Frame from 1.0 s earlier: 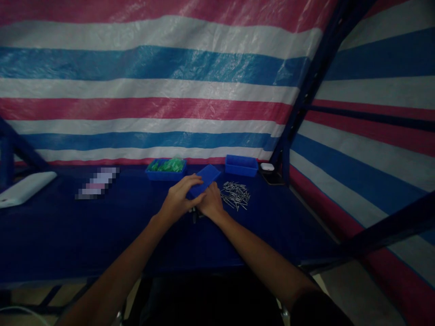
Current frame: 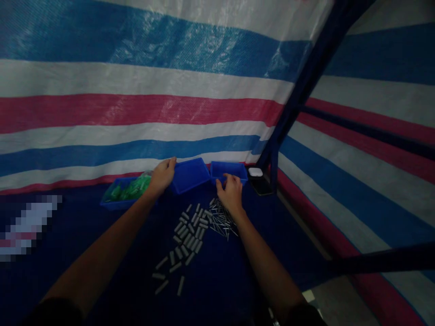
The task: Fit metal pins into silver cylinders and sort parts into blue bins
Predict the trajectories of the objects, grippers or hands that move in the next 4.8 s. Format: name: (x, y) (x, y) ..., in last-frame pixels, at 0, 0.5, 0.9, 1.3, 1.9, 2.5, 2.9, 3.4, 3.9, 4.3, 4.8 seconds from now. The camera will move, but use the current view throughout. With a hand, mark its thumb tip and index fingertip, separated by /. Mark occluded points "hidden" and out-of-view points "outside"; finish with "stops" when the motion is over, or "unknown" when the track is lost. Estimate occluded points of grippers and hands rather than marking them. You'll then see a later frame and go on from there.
blue plastic bin: (190, 175) (184, 179) (185, 178) (185, 178) (185, 178) (187, 184) stops
pile of silver cylinders: (186, 241) (186, 241) (186, 241) (186, 241) (186, 241) (192, 237) (201, 229) (196, 235) (191, 243) stops
pile of thin metal pins: (222, 218) (222, 218) (222, 218) (222, 218) (222, 218) (222, 220) (223, 229) (226, 235) (226, 224) stops
left hand: (173, 158)/(176, 165) (203, 188)/(203, 181) (202, 191)/(203, 187) (204, 191)/(205, 177) (203, 187)/(205, 173) (190, 291)/(197, 234) (204, 257)/(210, 212) (194, 214)/(195, 203) (176, 219)/(185, 210) (177, 219)/(179, 213) (178, 213)/(180, 218)
right hand: (219, 178)/(222, 174) (213, 171)/(215, 171) (214, 174)/(214, 174) (211, 174)/(210, 172) (213, 166)/(215, 172) (220, 208)/(216, 197) (205, 207)/(200, 202) (202, 217)/(198, 215) (198, 211)/(196, 206) (184, 226)/(187, 222) (186, 221)/(182, 215)

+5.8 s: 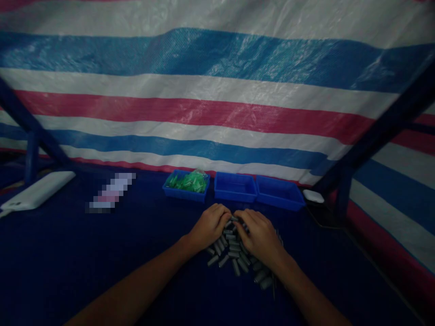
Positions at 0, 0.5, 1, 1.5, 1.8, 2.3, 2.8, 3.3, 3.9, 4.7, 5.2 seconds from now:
silver cylinder: (232, 217) (238, 220) (236, 221) (241, 202) (246, 187) hidden hidden hidden hidden hidden hidden
silver cylinder: hidden hidden hidden hidden (211, 247) (224, 226) (227, 213) (226, 220) (229, 222) (235, 214) hidden
left hand: (229, 213)/(231, 217) (231, 222)/(234, 221) (230, 223)/(235, 221) (226, 224)/(226, 226) (209, 246)/(211, 241) (220, 221)/(217, 227) (226, 207)/(221, 220) (225, 218)/(228, 219) (226, 216)/(225, 228) (217, 216)/(215, 214) (224, 216)/(225, 217)
right hand: (237, 221)/(233, 218) (239, 225)/(237, 218) (240, 224)/(236, 223) (246, 204)/(245, 206) (251, 188)/(250, 186) (254, 201)/(252, 198) (251, 206)/(249, 194) (230, 224)/(232, 231) (233, 230)/(231, 222) (234, 216)/(231, 212) (230, 221)/(228, 216)

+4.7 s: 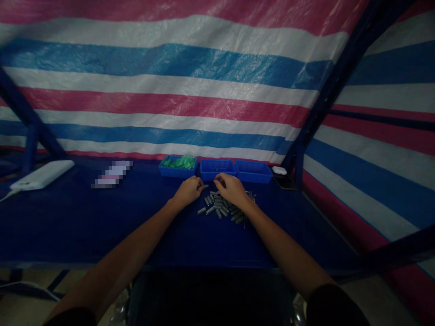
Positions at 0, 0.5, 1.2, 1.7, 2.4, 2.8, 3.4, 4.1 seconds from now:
silver cylinder: (205, 187) (209, 178) (211, 179) hidden hidden hidden hidden hidden
left hand: (204, 187)/(203, 187) (208, 178)/(209, 181) (208, 178)/(209, 186) (212, 195)/(213, 193) (173, 163)/(165, 158) (172, 166)/(161, 163) (199, 168)/(194, 160) (169, 158)/(161, 147)
right hand: (216, 181)/(214, 180) (212, 181)/(212, 181) (215, 181)/(216, 180) (227, 174)/(231, 167) (230, 176)/(231, 174) (230, 178)/(231, 174) (229, 178)/(226, 180) (233, 175)/(233, 172)

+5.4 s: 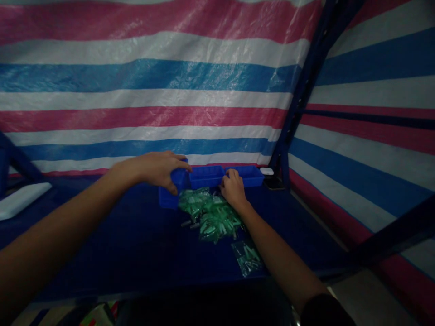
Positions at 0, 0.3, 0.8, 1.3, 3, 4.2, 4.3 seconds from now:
blue plastic bin: (173, 184) (140, 178) (155, 180) (170, 180) stops
small green parts bag: (247, 258) (247, 258) (245, 251) (237, 252) (196, 181) (159, 177) (159, 177)
left hand: (174, 192)/(189, 171) (135, 183)/(134, 165) (148, 187)/(140, 180) (158, 185)/(160, 179) unknown
right hand: (221, 185)/(222, 183) (222, 174)/(225, 176) (242, 264)/(230, 237) (233, 271)/(223, 247) (208, 184)/(199, 182) (207, 193)/(199, 188) (205, 193)/(200, 189)

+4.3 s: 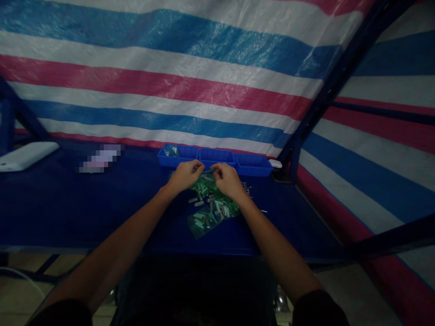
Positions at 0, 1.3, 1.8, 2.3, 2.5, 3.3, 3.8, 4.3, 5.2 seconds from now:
small green parts bag: (207, 175) (207, 170) (208, 167) (210, 165) (206, 160) (208, 160) hidden hidden hidden
left hand: (204, 167)/(204, 169) (204, 174)/(206, 169) (202, 164)/(209, 169) (204, 159)/(208, 166) (203, 162)/(204, 162) (203, 160)/(204, 163) (196, 153)/(198, 159) (207, 168)/(208, 167) (209, 170)/(213, 163)
right hand: (214, 174)/(209, 170) (216, 171)/(206, 174) (211, 163)/(213, 165) (218, 168)/(215, 166) (212, 169)/(209, 167) (220, 166)/(209, 159) (216, 170)/(210, 167) (219, 162)/(217, 176) (216, 161)/(212, 170)

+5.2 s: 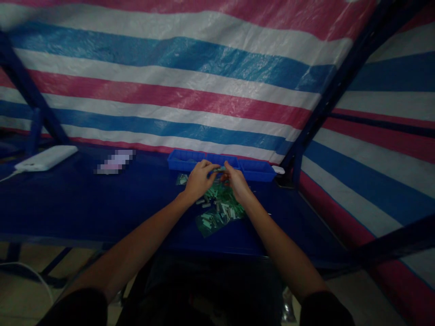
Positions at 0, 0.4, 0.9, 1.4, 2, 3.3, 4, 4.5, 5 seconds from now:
small green parts bag: (220, 170) (218, 165) (192, 150) (191, 161) (191, 161) hidden hidden hidden hidden
small green parts bag: hidden hidden hidden hidden (202, 181) (207, 164) (215, 166) (222, 170) (214, 166)
left hand: (216, 173)/(220, 167) (214, 161)/(218, 170) (189, 148)/(187, 153) (202, 180)/(203, 173) (198, 179)/(200, 172) (205, 163)/(208, 165) (210, 159)/(214, 172) (218, 174)/(220, 172) (209, 159)/(210, 170)
right hand: (223, 165)/(219, 173) (226, 166)/(220, 165) (225, 171)/(217, 169) (217, 175)/(214, 172) (213, 180)/(211, 177) (211, 174)/(209, 177) (223, 169)/(220, 167) (224, 163)/(221, 173) (222, 172)/(214, 164)

